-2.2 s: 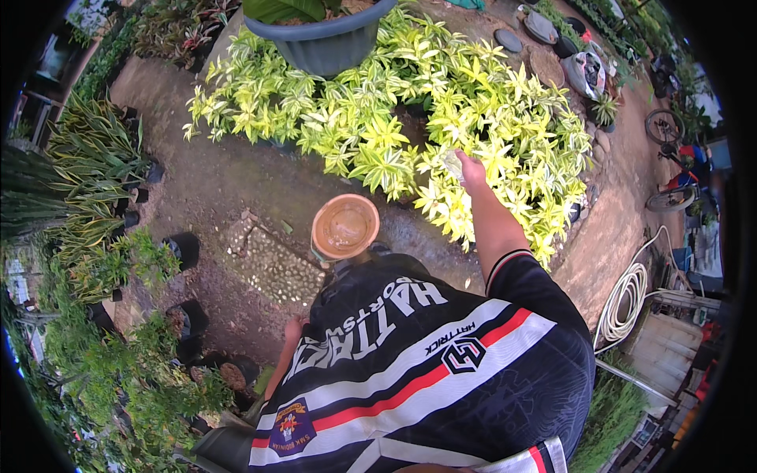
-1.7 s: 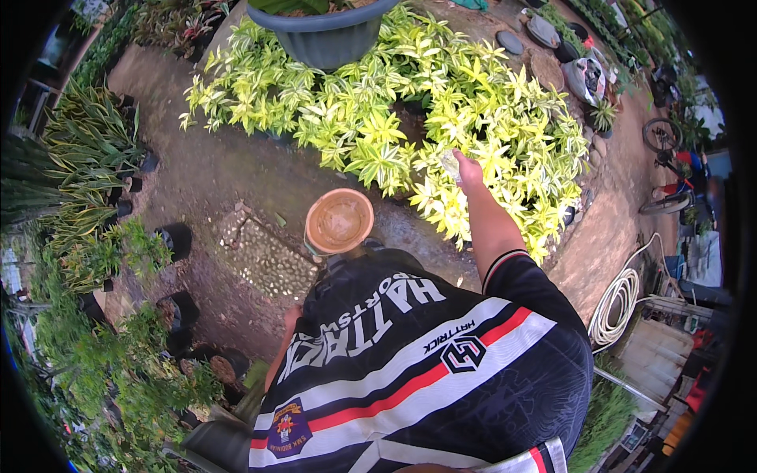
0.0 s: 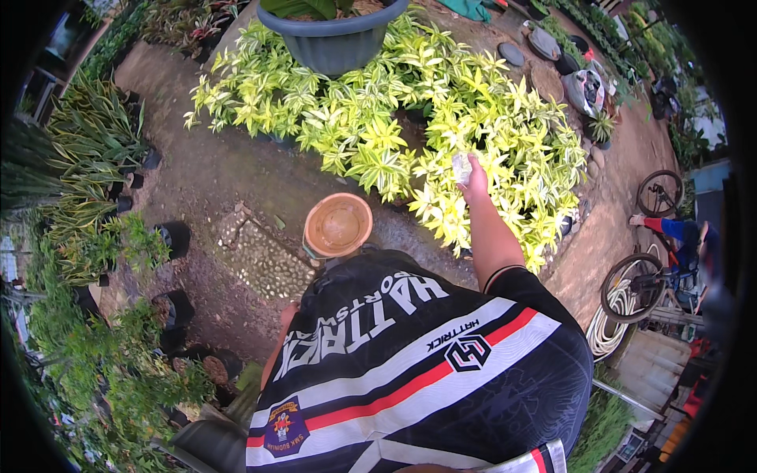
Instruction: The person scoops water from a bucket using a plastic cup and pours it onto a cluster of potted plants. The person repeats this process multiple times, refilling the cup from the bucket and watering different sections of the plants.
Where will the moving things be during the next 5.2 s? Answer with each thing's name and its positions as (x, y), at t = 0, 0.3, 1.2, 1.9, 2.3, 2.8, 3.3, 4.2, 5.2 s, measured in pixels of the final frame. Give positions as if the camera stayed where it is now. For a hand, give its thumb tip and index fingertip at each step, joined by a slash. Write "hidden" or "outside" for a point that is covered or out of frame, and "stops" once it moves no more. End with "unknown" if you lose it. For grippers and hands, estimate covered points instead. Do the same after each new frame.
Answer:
clear plastic cup: (461, 168) (463, 160) (465, 147) (459, 148) (460, 150) (460, 151) (462, 155) stops
right hand: (470, 156)/(468, 160) (469, 148)/(477, 157) (465, 141)/(481, 149) (457, 140)/(477, 148) (456, 143)/(475, 150) (455, 148)/(476, 154) (457, 150)/(476, 157) stops

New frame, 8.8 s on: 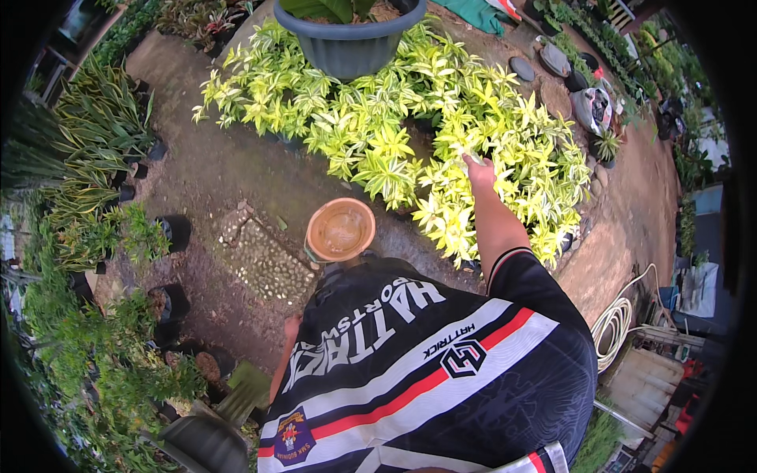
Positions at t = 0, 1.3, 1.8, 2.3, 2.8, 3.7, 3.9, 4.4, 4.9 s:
clear plastic cup: (472, 158) (461, 214) (452, 224) (455, 217) (458, 210) (477, 193) (481, 184) (486, 165) (487, 160)
left hand: (304, 317)/(299, 315) (289, 306)/(292, 309) (275, 299)/(278, 302) (280, 298)/(284, 303) (280, 291)/(281, 295) (297, 289)/(296, 290) (297, 291)/(297, 292) (295, 294)/(294, 295) (290, 295)/(290, 296)
right hand: (463, 157)/(487, 160) (470, 203)/(469, 210) (462, 213)/(462, 219) (467, 206)/(465, 215) (469, 198)/(471, 208) (478, 182)/(491, 193) (476, 175)/(493, 184) (477, 161)/(500, 170) (475, 154)/(500, 161)

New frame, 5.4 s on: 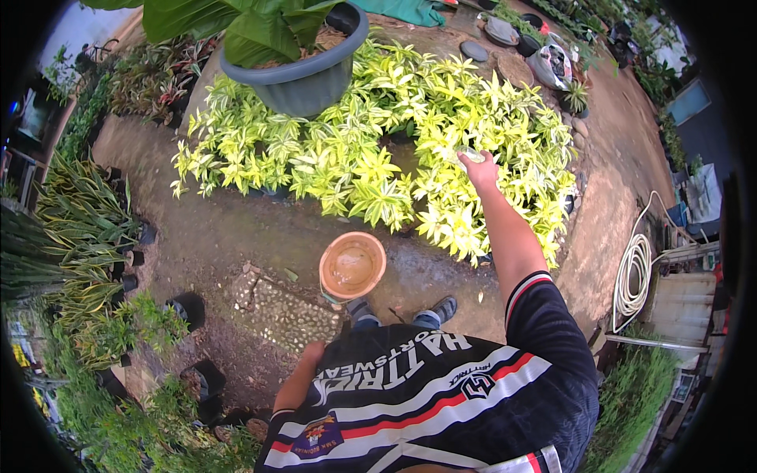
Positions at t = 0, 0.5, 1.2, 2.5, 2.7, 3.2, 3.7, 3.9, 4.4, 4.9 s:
clear plastic cup: (471, 156) (467, 156) (465, 153) (480, 161) (483, 162) (487, 158) (473, 174) (464, 192) (412, 223) (401, 231)
left hand: (324, 347)/(325, 345) (325, 348)/(325, 349) (325, 349)/(325, 350) (324, 349)/(323, 348) (325, 349)/(323, 347) (326, 348)/(325, 346) (329, 349)/(328, 345) (331, 336)/(329, 333) (409, 252)/(393, 225) (406, 246)/(392, 214)
right hand: (459, 156)/(484, 152) (454, 157)/(480, 153) (453, 156)/(479, 150) (465, 164)/(492, 158) (468, 163)/(495, 157) (472, 159)/(500, 153) (478, 163)/(490, 167) (468, 179)/(473, 181) (421, 219)/(423, 215) (413, 226)/(412, 227)

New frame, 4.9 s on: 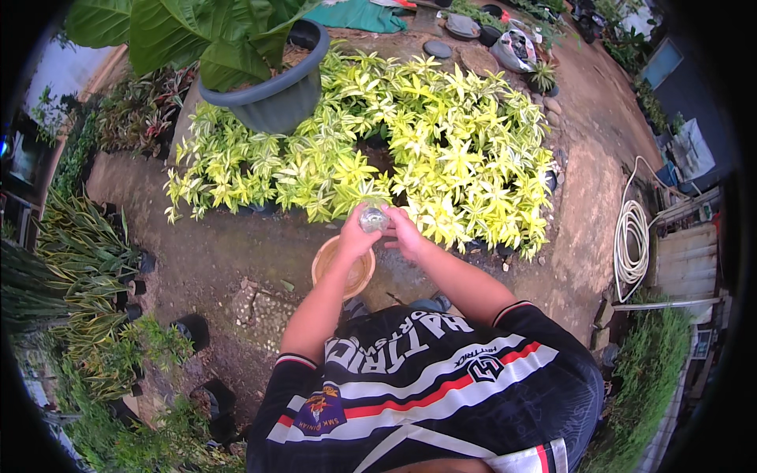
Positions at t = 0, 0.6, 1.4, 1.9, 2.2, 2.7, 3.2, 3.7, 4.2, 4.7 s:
clear plastic cup: (374, 216) (372, 205) (358, 182) (337, 151) (342, 137) (347, 131) (347, 128) (351, 125) (359, 123) (367, 118)
left hand: (381, 230)/(365, 203) (376, 207)/(363, 199) (364, 172)/(349, 172) (351, 146)/(324, 144) (358, 135)/(327, 129) (359, 131)/(329, 121) (363, 127)/(333, 116) (367, 125)/(337, 113) (374, 124)/(344, 111) (383, 120)/(353, 104)
right hand: (383, 209)/(385, 212) (386, 209)/(385, 210) (455, 269)/(456, 273) (474, 347)/(475, 351) (473, 347)/(474, 353) (468, 345)/(469, 350) (470, 344)/(469, 350) (468, 344)/(469, 348) stops

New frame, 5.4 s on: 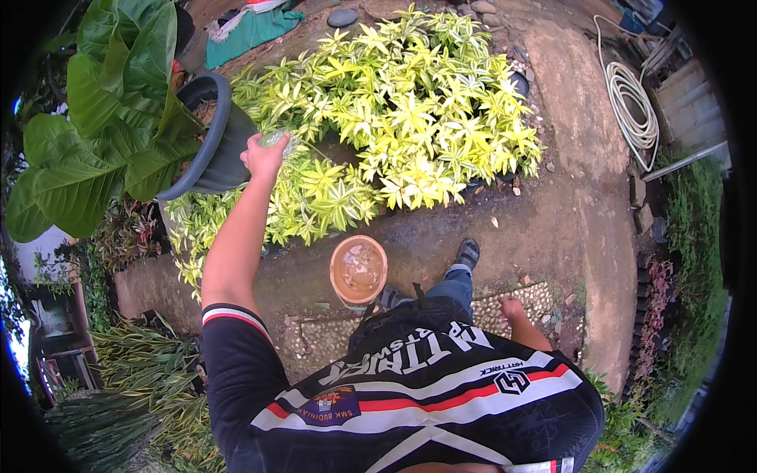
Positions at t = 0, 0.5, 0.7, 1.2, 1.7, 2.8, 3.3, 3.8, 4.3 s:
clear plastic cup: (275, 143) (270, 139) (267, 139) (263, 137) hidden (253, 134) (252, 125) (251, 115) (263, 173)
right hand: (498, 299)/(502, 301) (497, 293)/(500, 297) (496, 293)/(499, 297) (495, 293)/(497, 297) (495, 291)/(497, 295) (494, 296)/(495, 299) (485, 295)/(488, 297) stops

